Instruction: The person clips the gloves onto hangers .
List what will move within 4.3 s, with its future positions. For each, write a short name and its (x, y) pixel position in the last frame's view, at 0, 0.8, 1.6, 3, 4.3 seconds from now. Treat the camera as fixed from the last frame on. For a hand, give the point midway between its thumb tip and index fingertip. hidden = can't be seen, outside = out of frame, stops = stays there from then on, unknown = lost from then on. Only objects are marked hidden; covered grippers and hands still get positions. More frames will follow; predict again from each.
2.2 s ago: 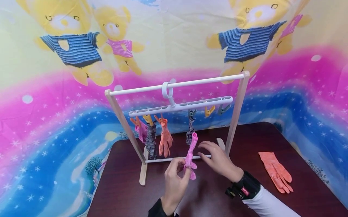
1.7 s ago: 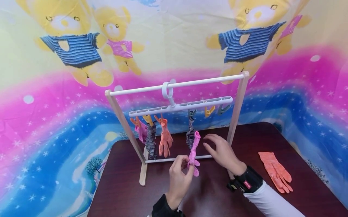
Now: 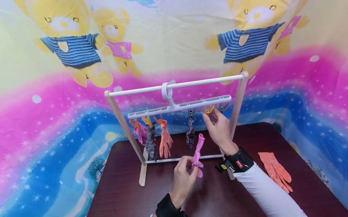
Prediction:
pink glove: (198, 155) (200, 152) (201, 147) (201, 138) (199, 134)
left hand: (198, 164) (200, 161) (202, 156) (202, 150) (200, 145)
right hand: (207, 111) (206, 114) (206, 114) (205, 118) (204, 119)

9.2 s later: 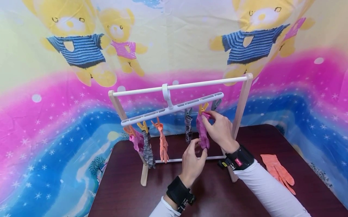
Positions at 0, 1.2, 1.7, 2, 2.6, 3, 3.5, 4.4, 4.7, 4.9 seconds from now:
left hand: (206, 144) (204, 147) (203, 147) (202, 148) (200, 150) (199, 153) (200, 158) (205, 164) (209, 167) (211, 169)
right hand: (205, 115) (209, 118) (209, 123) (208, 125) (207, 134) (210, 139) (216, 146) (224, 155) (229, 156) (233, 157)

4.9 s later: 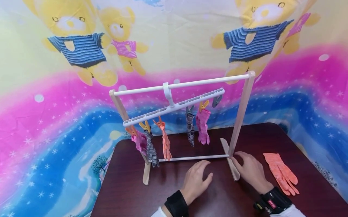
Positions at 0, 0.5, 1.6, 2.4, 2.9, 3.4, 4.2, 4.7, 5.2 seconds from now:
orange glove: (281, 173) (281, 173) (281, 173) (277, 166) (274, 172) (271, 172) (264, 170) (261, 169) (257, 166)
left hand: (213, 168) (219, 171) (229, 183) (229, 184) (228, 185) (229, 184) (228, 181) (227, 174) (226, 168)
right hand: (236, 157) (248, 159) (270, 167) (275, 172) (276, 172) (273, 168) (263, 165) (258, 162) (255, 161)

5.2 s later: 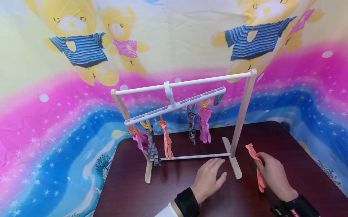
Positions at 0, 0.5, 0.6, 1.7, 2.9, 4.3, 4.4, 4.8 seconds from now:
orange glove: (258, 166) (253, 165) (252, 165) (240, 165) (232, 160) (230, 151) stops
left hand: (228, 167) (226, 160) (226, 158) (227, 146) (227, 130) (227, 120) (227, 118) (227, 115)
right hand: (257, 159) (254, 158) (253, 158) (241, 159) (233, 153) (231, 143) stops

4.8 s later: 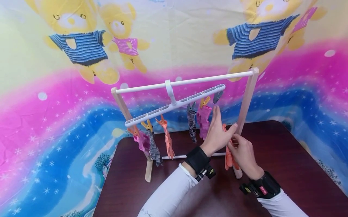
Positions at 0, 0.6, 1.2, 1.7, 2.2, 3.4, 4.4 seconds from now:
pink glove: (203, 121) (202, 118) (199, 114) (197, 111) (194, 108) (196, 108) (198, 114)
left hand: (228, 115) (224, 108) (219, 103) (215, 100) (209, 98) (213, 95) (222, 98)

